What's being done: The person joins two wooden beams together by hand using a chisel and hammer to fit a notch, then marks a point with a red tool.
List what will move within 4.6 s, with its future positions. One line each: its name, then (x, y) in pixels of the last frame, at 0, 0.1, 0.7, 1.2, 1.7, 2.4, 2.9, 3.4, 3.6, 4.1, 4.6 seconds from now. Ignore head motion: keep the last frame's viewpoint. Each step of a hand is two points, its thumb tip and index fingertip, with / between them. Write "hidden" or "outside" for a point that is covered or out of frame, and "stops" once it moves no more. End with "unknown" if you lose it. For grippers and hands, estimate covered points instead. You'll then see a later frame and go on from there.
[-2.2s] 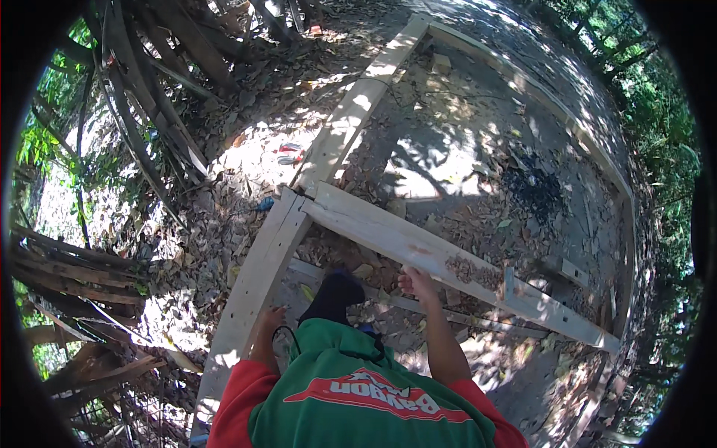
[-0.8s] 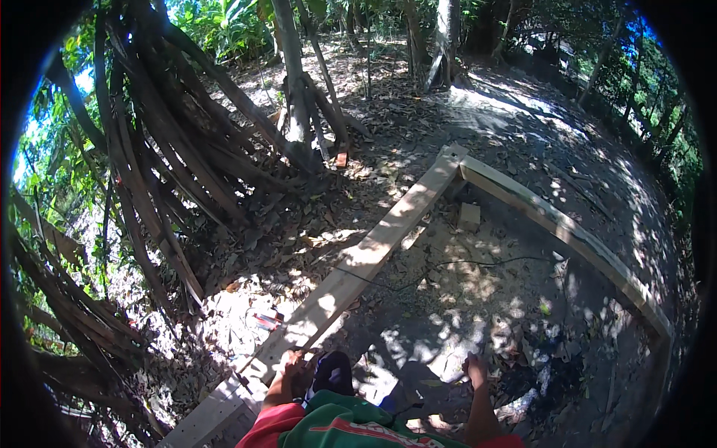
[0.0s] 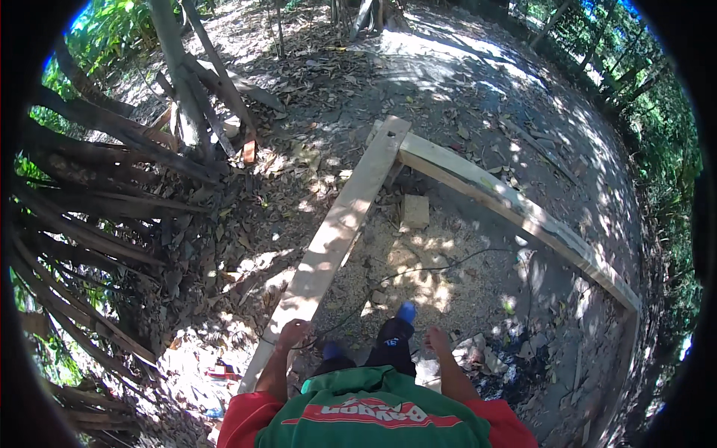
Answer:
red paint marker bottle: (391, 133) (391, 133) (391, 133) (382, 131) (291, 176) (122, 273) (93, 354) (97, 400) (107, 415) outside outside
small pale marker cap: hidden hidden hidden hidden hidden (141, 280) (115, 356) hidden hidden hidden (252, 424)
left hand: (303, 323)/(301, 324) (298, 301)/(298, 303) (346, 245)/(343, 255) (365, 267)/(365, 282) (309, 194)/(306, 192) (145, 273)/(144, 274) (113, 363)/(113, 355) (112, 405)/(110, 398) (140, 438)/(138, 437) (210, 418)/(205, 413) (252, 428)/(255, 421)
right hand: (426, 326)/(421, 330) (425, 301)/(422, 306) (377, 153)/(382, 155) (391, 140)/(392, 146) (302, 191)/(313, 188) (143, 272)/(149, 279) (113, 352)/(121, 355) (115, 392)/(121, 392) (121, 405)/(124, 403) (172, 441)/(179, 442) outside

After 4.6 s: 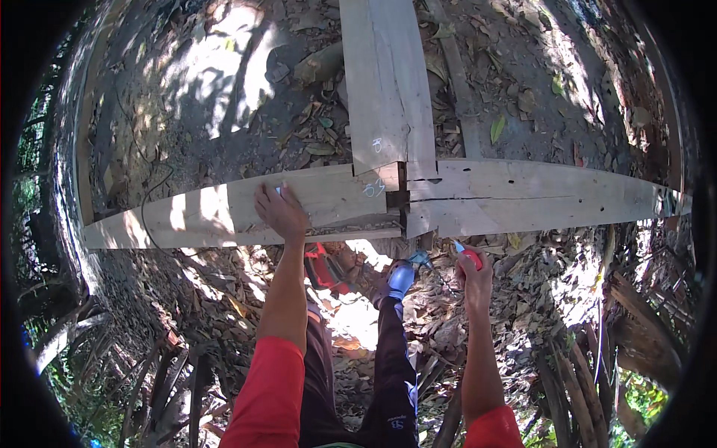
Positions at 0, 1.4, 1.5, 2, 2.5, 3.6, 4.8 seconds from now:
red paint marker bottle: (470, 258) (415, 155) (416, 156) (411, 149) (416, 152) (471, 216) (475, 189)
left hand: (283, 185)/(271, 188) (287, 192)/(280, 200) (286, 193)/(279, 201) unknown
right hand: (462, 254)/(462, 249) (404, 152)/(411, 146) (402, 154)/(410, 149) (397, 148)/(406, 143) (402, 151)/(410, 148) (460, 208)/(462, 205) (459, 186)/(463, 184)

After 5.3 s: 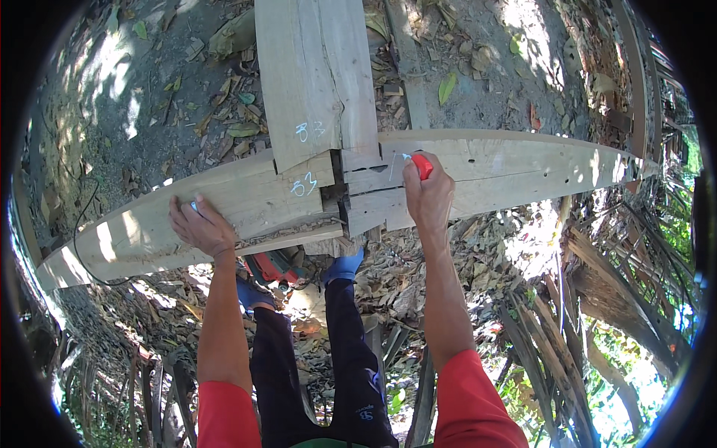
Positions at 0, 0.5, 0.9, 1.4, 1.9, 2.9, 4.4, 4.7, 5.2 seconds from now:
red paint marker bottle: (421, 166) (427, 189) (423, 171) (423, 200) (388, 320) hidden (321, 407) (319, 321) (324, 221)
small pale marker cap: (195, 205) (194, 204) (194, 204) (193, 207) (186, 204) hidden (300, 415) (293, 326) (308, 228)
right hand: (406, 165)/(413, 161) (414, 184)/(419, 178) (414, 168)/(419, 163) (417, 199)/(420, 193) (383, 324)/(375, 307) unknown

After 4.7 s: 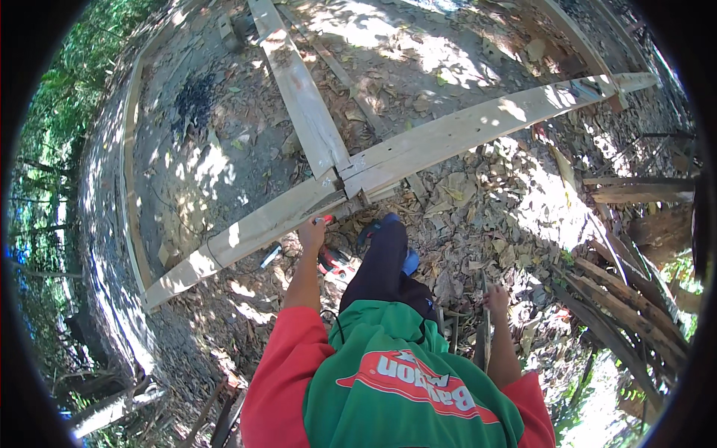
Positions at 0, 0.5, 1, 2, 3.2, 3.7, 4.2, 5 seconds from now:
red paint marker bottle: (325, 221) (336, 201) (335, 189) hidden hidden hidden hidden hidden
small pale marker cap: (314, 222) (330, 204) hidden hidden hidden hidden hidden hidden
left hand: (320, 220)/(321, 219) (333, 201)/(330, 200) (334, 192)/(328, 195) (391, 121)/(395, 134) (580, 82)/(579, 100) (461, 14)/(457, 21) (496, 26)/(493, 29) (548, 16)/(542, 16)
right hand: (488, 283)/(486, 289) (485, 299)/(483, 305) (462, 205)/(461, 212) (508, 155)/(507, 164) (579, 156)/(577, 161) (541, 120)/(542, 120) (559, 85)/(558, 91) (560, 95)/(554, 88)

